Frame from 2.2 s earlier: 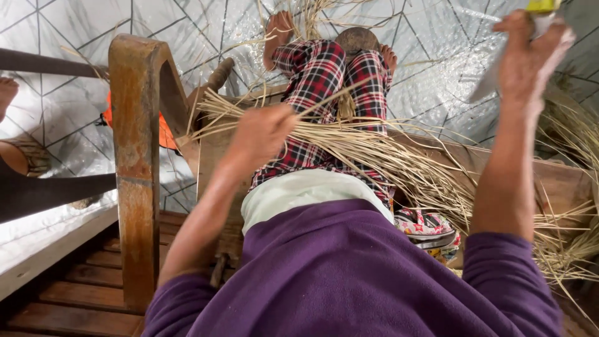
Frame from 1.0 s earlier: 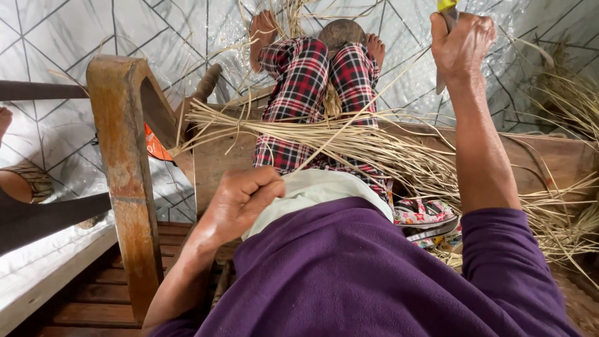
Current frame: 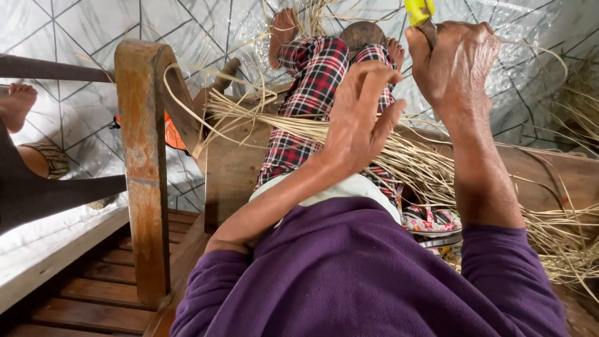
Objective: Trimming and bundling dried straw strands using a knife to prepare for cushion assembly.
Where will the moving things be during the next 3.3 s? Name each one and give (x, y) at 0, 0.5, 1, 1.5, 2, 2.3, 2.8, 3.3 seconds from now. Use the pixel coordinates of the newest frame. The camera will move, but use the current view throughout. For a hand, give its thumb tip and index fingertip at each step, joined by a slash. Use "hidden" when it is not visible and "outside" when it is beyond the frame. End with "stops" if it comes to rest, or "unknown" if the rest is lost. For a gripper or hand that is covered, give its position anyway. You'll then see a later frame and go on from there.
knife with yellow-green handle: (425, 26) (434, 23) (469, 50) (425, 75) (411, 88) (403, 98) (397, 107) (389, 112)
single dried straw strand: (398, 94) (398, 78) (362, 59) (381, 70) (368, 72) (361, 73) (356, 75) (345, 64)
left hand: (399, 97)/(399, 82) (374, 90)/(372, 88) (359, 69)/(361, 75) (375, 64)/(371, 65) (369, 65)/(370, 62) (361, 61)/(363, 60) (352, 50)/(354, 49) (335, 22)/(339, 27)
right hand: (412, 28)/(431, 56) (411, 27)/(428, 49) (438, 39)/(425, 41) (372, 91)/(376, 88) (376, 95)/(377, 99) (371, 101)/(374, 107) (366, 112)/(369, 119) (358, 118)/(362, 121)

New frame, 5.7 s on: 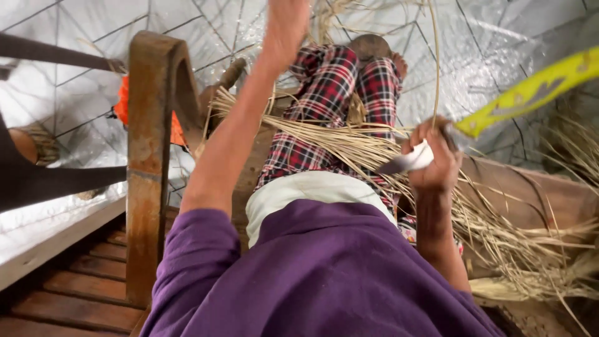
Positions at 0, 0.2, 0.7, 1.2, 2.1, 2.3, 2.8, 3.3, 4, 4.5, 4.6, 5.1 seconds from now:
knife with yellow-green handle: (459, 131) (465, 110) (549, 100) (587, 118) (396, 95) (406, 78) (458, 42) (430, 46) (392, 65) (396, 63) (392, 66) (373, 84)
single dried straw strand: (437, 84) (423, 114) (431, 106) (463, 96) (378, 107) (390, 117) (380, 130) (385, 124) (350, 127) (351, 100) (352, 106) (363, 102)
right hand: (432, 127)/(428, 134) (430, 109)/(435, 102) (509, 84)/(523, 82) outside (398, 86)/(388, 99) (393, 77)/(393, 93) (454, 40)/(455, 60) (426, 48)/(441, 69) (385, 61)/(393, 79) (385, 65)/(404, 90) (383, 67)/(401, 93) (362, 85)/(378, 95)

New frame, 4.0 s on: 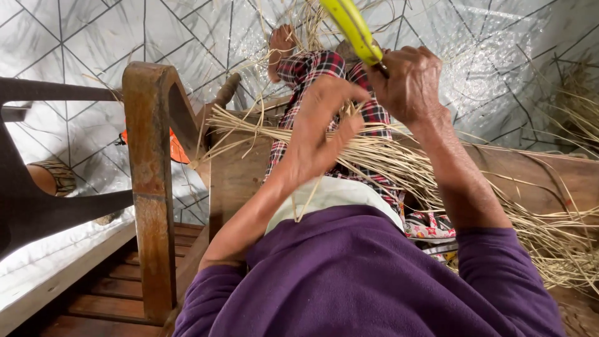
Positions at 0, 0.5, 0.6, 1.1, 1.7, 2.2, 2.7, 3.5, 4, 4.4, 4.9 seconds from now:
knife with yellow-green handle: (375, 61) (378, 59) (374, 63) (356, 83) (402, 46) (462, 11) (440, 43) (397, 105) (415, 92) (462, 71) (522, 40)
single dried straw strand: (342, 126) (339, 101) (340, 106) (349, 101) (370, 111) (363, 131) (338, 167) (352, 105) (375, 114) (383, 124) (378, 130)
left hand: (361, 122)/(366, 113) (248, 86)/(270, 86) (237, 81)/(256, 81) (358, 111)/(358, 108) (351, 145)/(346, 164) (302, 195)/(296, 214) (233, 229)/(222, 249) (346, 112)/(347, 131) (362, 128)/(359, 139) (352, 157)/(347, 164) (305, 181)/(305, 184)
right hand: (368, 59)/(379, 74) (367, 62)/(390, 84) (365, 65)/(386, 88) (344, 85)/(363, 92) (388, 47)/(405, 61) (447, 14)/(459, 15) unknown

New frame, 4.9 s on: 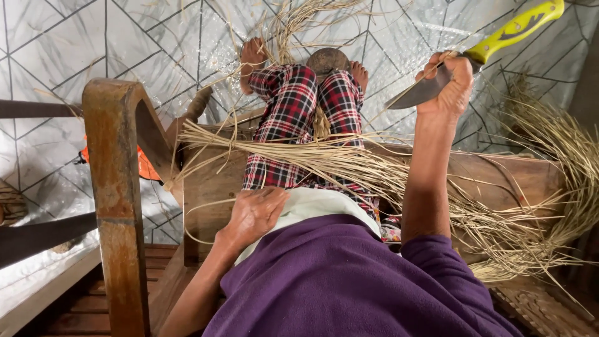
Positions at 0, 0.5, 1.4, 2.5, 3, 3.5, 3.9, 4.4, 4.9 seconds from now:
knife with yellow-green handle: (473, 58) (534, 26) (476, 81) (341, 90) (427, 46) (416, 79) (403, 118) (307, 155) (374, 50)
single dried straw strand: (351, 142) (375, 121) (267, 118) (326, 131) (350, 140) (221, 199) (307, 115) (291, 143) (313, 131)
left hand: (283, 195)/(283, 198) (261, 204)/(254, 217) (264, 148)/(274, 161) (312, 151)/(304, 169) (277, 219)/(273, 235) (181, 232)/(182, 249) (288, 131)/(297, 147) (279, 146)/(282, 162) (292, 170)/(289, 188)
right hand: (445, 58)/(447, 58) (505, 25)/(518, 23) (478, 43)/(459, 54) (330, 79)/(343, 91) (423, 43)/(427, 63) (511, 34)/(524, 35) (421, 119)/(388, 88) (283, 140)/(286, 132) (361, 30)/(360, 41)

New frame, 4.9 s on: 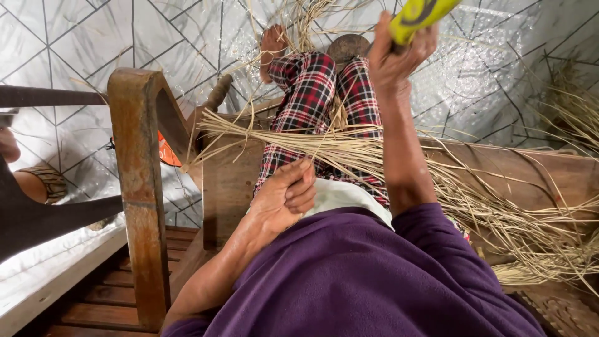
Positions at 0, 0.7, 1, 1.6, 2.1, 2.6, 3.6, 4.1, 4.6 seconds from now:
knife with yellow-green handle: (401, 36) (598, 6) (582, 57) (345, 96) (439, 27) (528, 21) (423, 35) (453, 59) (489, 88)
single dried straw strand: (332, 122) (364, 164) (257, 188) (332, 126) (345, 139) (253, 146) (334, 125) (348, 152) (330, 130)
left hand: (309, 162)/(306, 180) (235, 246)/(233, 257) (221, 217)/(222, 248) (326, 139)/(324, 155) (253, 230)/(256, 251) (221, 184)/(222, 210) (301, 164)/(297, 184) (253, 214)/(247, 231) (310, 145)/(305, 159)
right hand: (387, 13)/(386, 26) (577, 6)/(591, 11) outside (325, 93)/(342, 116) (433, 28)/(441, 47) (514, 23)/(522, 24) (413, 21)/(420, 11) unknown

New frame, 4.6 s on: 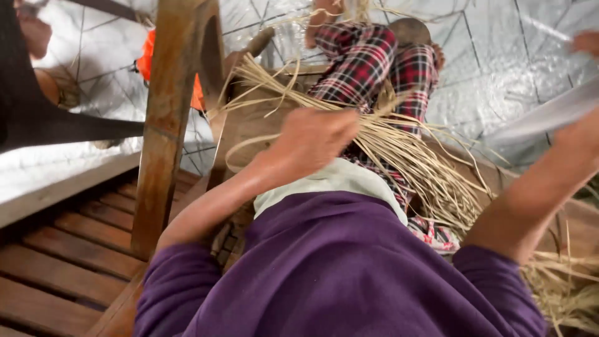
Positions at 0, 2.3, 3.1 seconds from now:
knife with yellow-green handle: (566, 108) hidden (403, 76)
single dried straw strand: (379, 112) (313, 62) (329, 70)
left hand: (353, 124)/(343, 137) (303, 103)/(325, 104) (326, 105)/(330, 95)

